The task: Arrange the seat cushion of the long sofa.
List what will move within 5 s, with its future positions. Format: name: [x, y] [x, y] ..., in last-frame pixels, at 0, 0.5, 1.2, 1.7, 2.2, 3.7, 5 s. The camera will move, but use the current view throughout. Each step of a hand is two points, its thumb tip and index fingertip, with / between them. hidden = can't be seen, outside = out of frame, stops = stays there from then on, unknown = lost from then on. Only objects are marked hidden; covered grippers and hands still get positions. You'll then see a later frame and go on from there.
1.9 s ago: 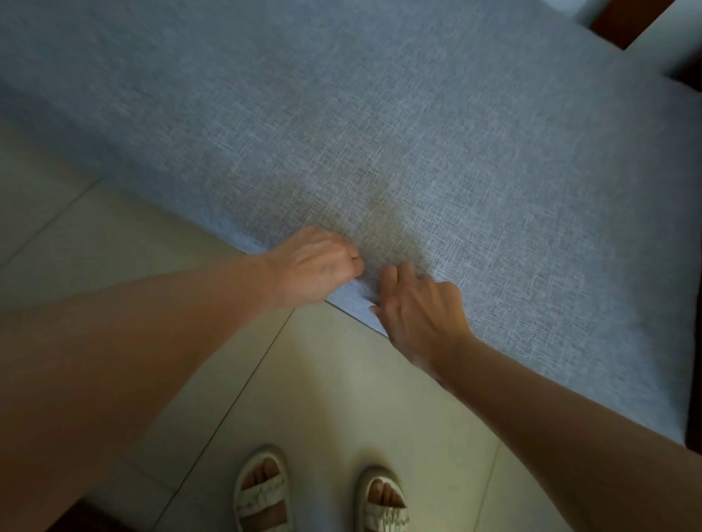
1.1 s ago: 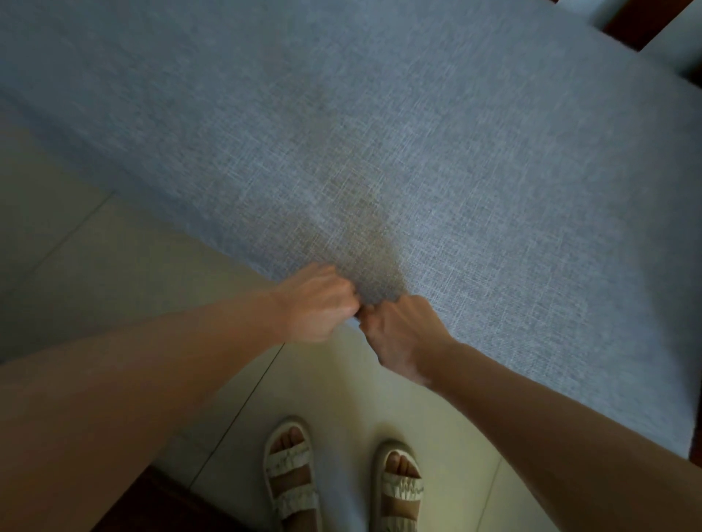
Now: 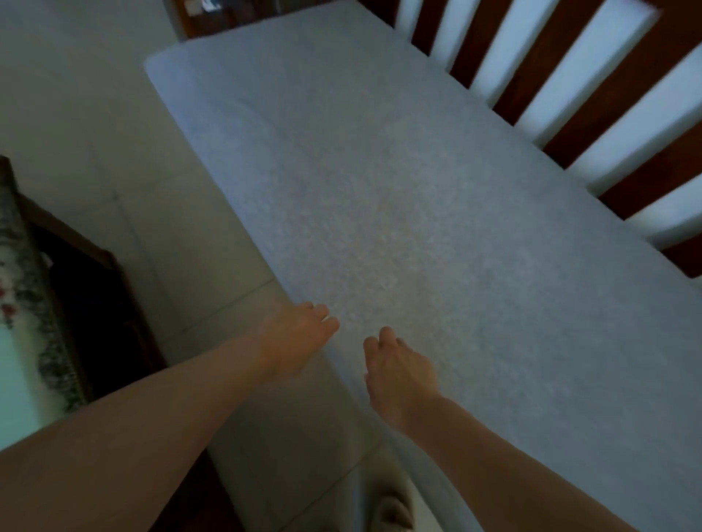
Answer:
long grey fabric sofa cushion: [428, 236] [428, 236] [428, 236] [375, 205] [377, 210] [348, 178] [348, 178]
left hand: [310, 337]/[334, 318] [239, 212]/[259, 197] [209, 140]/[225, 145] [223, 155]/[218, 163] [205, 168]/[208, 163] [272, 79]/[291, 54] [325, 6]/outside
right hand: [367, 371]/[366, 343] [284, 223]/[284, 206] [226, 175]/[237, 172] [224, 204]/[224, 183] [224, 171]/[226, 178] [273, 90]/[293, 78] [347, 7]/outside

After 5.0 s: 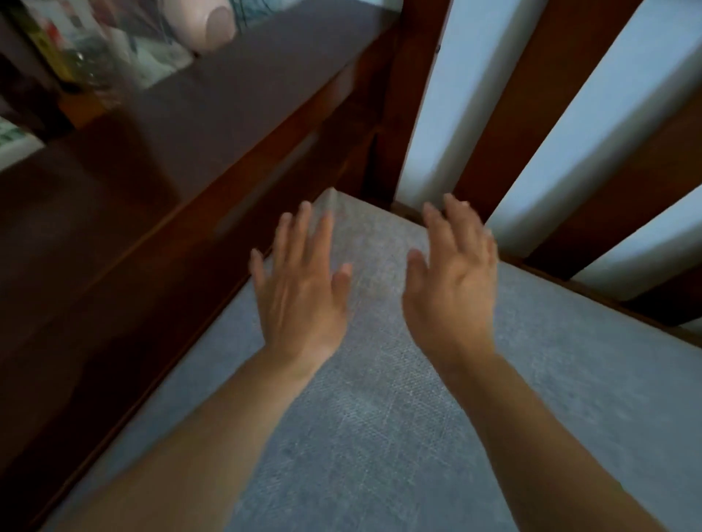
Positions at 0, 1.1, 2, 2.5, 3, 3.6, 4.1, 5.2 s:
left hand: [343, 268]/[324, 221] outside outside [667, 415]/[642, 352] outside outside outside outside
right hand: [408, 262]/[425, 218] outside outside outside outside/[619, 515] outside outside outside

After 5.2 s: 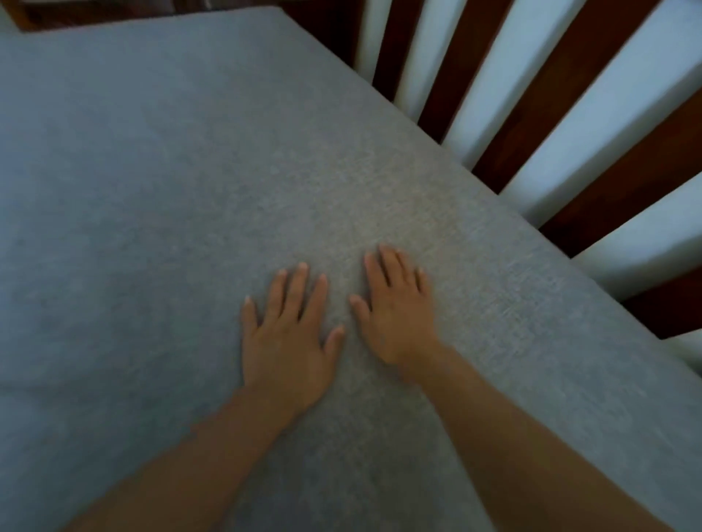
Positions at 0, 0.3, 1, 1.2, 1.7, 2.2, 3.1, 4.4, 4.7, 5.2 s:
left hand: [340, 322]/[319, 279] [232, 376]/[205, 323] outside outside [476, 482]/[438, 419] outside/[670, 374] outside unknown
right hand: [350, 288]/[368, 247] [256, 357]/[280, 302] outside outside [525, 496]/[498, 418] outside outside unknown

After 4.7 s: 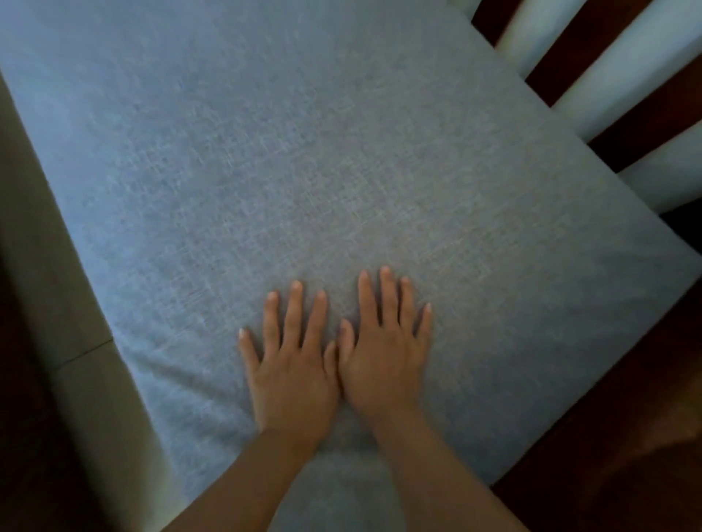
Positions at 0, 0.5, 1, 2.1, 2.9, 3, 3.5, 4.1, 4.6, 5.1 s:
long grey fabric sofa cushion: [307, 186] [307, 186] [307, 186] [307, 186] [307, 186] [238, 278] [215, 339] [188, 421] [157, 476] [138, 455]
left hand: [328, 343]/[315, 302] [461, 229]/[445, 199] [582, 155]/[582, 112] [337, 329]/[364, 240] [187, 524]/[244, 467] [175, 517]/[244, 465] [212, 506]/[242, 496] outside/[245, 523] outside/[240, 527] [275, 503]/[251, 522]
right hand: [346, 324]/[365, 282] [508, 200]/[538, 179] [633, 134]/[675, 110] [432, 376]/[482, 298] outside/[261, 488] outside/[269, 486] outside outside [274, 531]/outside outside

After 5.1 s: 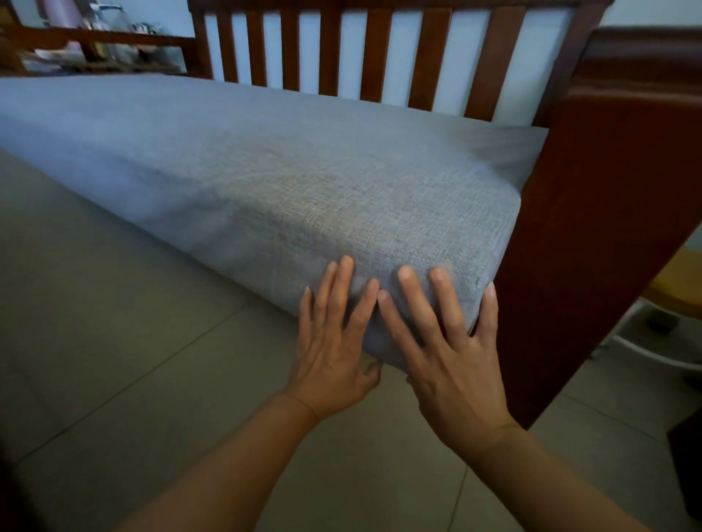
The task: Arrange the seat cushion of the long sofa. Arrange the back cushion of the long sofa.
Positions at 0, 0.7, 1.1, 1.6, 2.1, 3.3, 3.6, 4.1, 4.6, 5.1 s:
long grey fabric sofa cushion: [263, 170] [275, 170] [276, 179] [270, 177] [267, 167] [272, 171] [256, 170] [279, 171] [285, 163] [284, 75]
left hand: [384, 354]/[373, 278] [387, 323]/[370, 278] [361, 335]/[356, 304] [381, 351]/[367, 324] [409, 340]/[402, 276] [384, 395]/[378, 334] [380, 394]/[376, 330] [402, 341]/[376, 301] [407, 269]/[392, 217] [439, 130]/[443, 28]
right hand: [417, 335]/[389, 282] [405, 327]/[385, 294] [411, 341]/[402, 326] [419, 352]/[417, 354] [412, 330]/[463, 333] [433, 387]/[468, 335] [437, 382]/[419, 340] [411, 343]/[388, 311] [424, 286]/[405, 248] [460, 143]/[453, 65]

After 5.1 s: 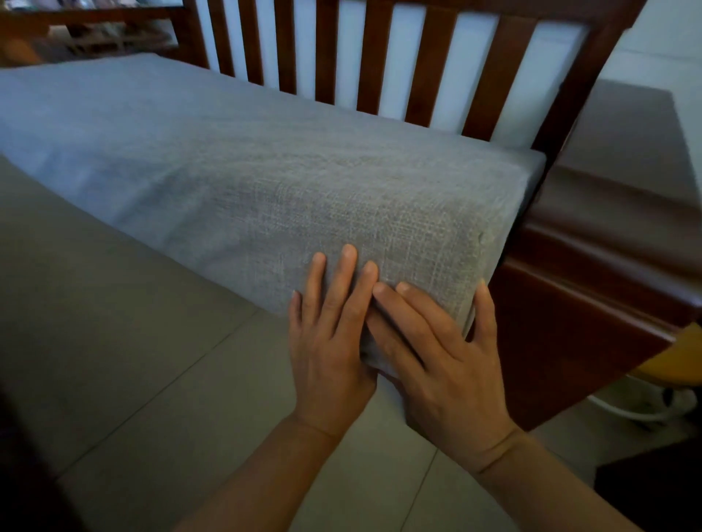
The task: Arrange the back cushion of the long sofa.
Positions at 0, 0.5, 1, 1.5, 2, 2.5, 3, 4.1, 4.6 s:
long grey fabric sofa cushion: [258, 170] outside outside outside outside outside outside outside outside
left hand: [375, 313]/[371, 260] [513, 93]/[491, 21] outside outside outside outside outside outside outside
right hand: [390, 334]/[379, 291] [510, 97]/[492, 50] outside outside outside outside outside outside outside

